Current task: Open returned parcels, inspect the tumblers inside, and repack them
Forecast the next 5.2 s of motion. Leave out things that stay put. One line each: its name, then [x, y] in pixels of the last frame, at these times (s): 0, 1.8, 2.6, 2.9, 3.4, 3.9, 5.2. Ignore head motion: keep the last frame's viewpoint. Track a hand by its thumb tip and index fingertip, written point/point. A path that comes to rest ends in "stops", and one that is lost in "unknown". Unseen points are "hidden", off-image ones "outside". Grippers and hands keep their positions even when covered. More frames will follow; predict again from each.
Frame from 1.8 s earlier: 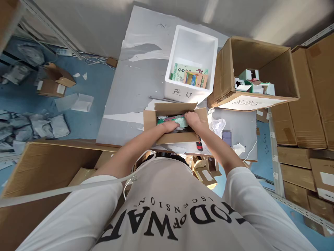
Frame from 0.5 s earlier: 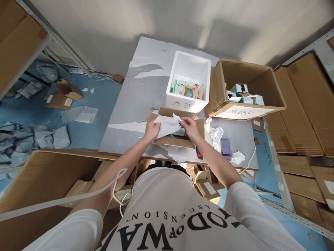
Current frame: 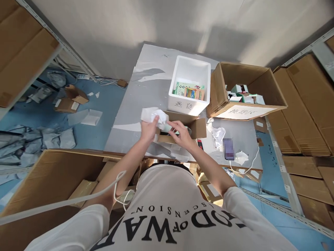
brown cardboard shipping box: [180, 128] [180, 128] [178, 128] [178, 126] [178, 114] stops
white packing paper: [154, 117] [133, 135] stops
green and white tumbler box: hidden [172, 128] [171, 124] [173, 119] [196, 132] [183, 141] [181, 143]
left hand: [157, 116]/[154, 114] [160, 137]/[157, 125] [170, 146]/[174, 137] [170, 139]/[175, 132] [170, 130]/[173, 118] [176, 141]/[178, 134] [180, 145]/[180, 141]
right hand: [172, 131]/[168, 124] [184, 134]/[182, 126] [170, 132]/[170, 125] [171, 126]/[172, 119] [197, 142]/[198, 133] [180, 151]/[180, 139] [190, 145]/[182, 146]

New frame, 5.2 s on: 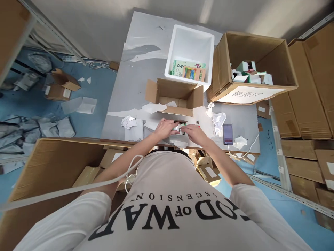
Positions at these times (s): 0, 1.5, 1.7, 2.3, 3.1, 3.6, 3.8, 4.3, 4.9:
green and white tumbler box: [177, 128] [174, 131] [169, 125] [148, 120] [151, 118] stops
mint green tumbler: hidden [177, 131] [175, 125] [190, 126] [187, 131] [195, 123] [197, 121] [194, 114] [189, 111]
left hand: [177, 131]/[178, 127] [177, 137]/[174, 119] [171, 135]/[164, 115] [157, 128]/[136, 113] [185, 145]/[182, 133] [191, 146]/[189, 134] [192, 148]/[185, 127] [179, 131]/[186, 126] [186, 139]/[172, 124]
right hand: [187, 131]/[180, 132] [184, 134]/[175, 128] [183, 130]/[175, 120] [197, 128]/[201, 122] [197, 121]/[197, 123] [201, 111]/[191, 103] [204, 105]/[196, 94] [196, 109]/[188, 95] [201, 96]/[197, 83]

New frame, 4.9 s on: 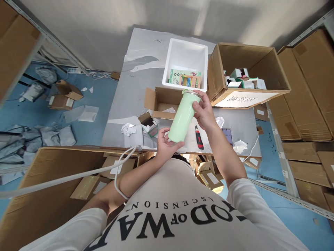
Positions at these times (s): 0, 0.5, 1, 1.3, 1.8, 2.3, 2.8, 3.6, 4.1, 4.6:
green and white tumbler box: [149, 125] [149, 125] [149, 125] [147, 129] [151, 129] [148, 130] [145, 130] [197, 94] [256, 71] hidden
mint green tumbler: [184, 116] [180, 117] [178, 120] [161, 103] [148, 121] [147, 128] hidden hidden hidden hidden
left hand: [183, 144]/[169, 130] [164, 129]/[178, 132] [161, 131]/[178, 137] [156, 139]/[138, 125] [157, 132]/[146, 123] [155, 135]/[145, 124] [150, 130]/[147, 126] [151, 144]/[137, 127] [152, 139]/[144, 129] [157, 132]/[147, 120]
right hand: [195, 103]/[191, 90] [203, 106]/[195, 90] [191, 108]/[190, 95] [172, 102]/[179, 87] [150, 129]/[150, 118] [151, 138]/[151, 130] [151, 131]/[144, 126] [210, 94]/[216, 65] [251, 66]/[267, 58] [248, 63]/[247, 73]

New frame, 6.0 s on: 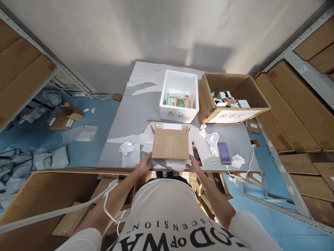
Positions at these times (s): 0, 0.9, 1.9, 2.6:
brown cardboard shipping box: [171, 143] [170, 130] [169, 139] [169, 139]
red and black utility knife: [196, 154] [196, 154] [191, 133] [175, 138]
left hand: [154, 161]/[154, 153] [163, 134]/[154, 132] [160, 144]/[150, 141] [160, 144]/[151, 143]
right hand: [186, 161]/[186, 155] [186, 130]/[189, 135] [192, 140]/[191, 131] [183, 140]/[172, 139]

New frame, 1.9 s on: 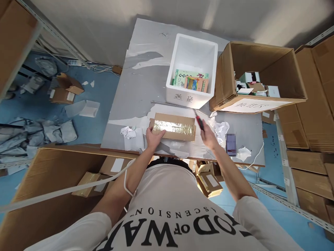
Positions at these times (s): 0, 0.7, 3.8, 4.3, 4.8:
brown cardboard shipping box: [175, 127] [175, 127] [223, 207] [223, 189] hidden
red and black utility knife: [200, 123] [181, 127] [206, 143] stops
left hand: [164, 131]/[153, 127] [164, 131]/[155, 129] [225, 185]/[216, 181] [219, 170]/[212, 165] [178, 160]/[175, 157]
right hand: [200, 131]/[200, 120] [190, 131]/[178, 128] [225, 223]/[223, 223] [232, 193]/[233, 190] [224, 149]/[230, 147]

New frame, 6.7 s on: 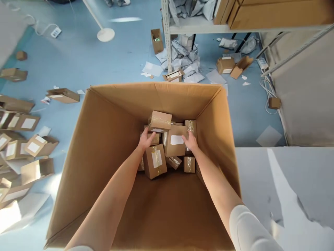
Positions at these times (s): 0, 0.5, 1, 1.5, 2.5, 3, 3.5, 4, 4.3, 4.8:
taped brown parcel with white label: [160, 121] [160, 121] [157, 125] [187, 217] hidden outside outside outside outside outside
left hand: [155, 133]/[150, 128] [154, 122]/[151, 120] [146, 128]/[147, 124] unknown

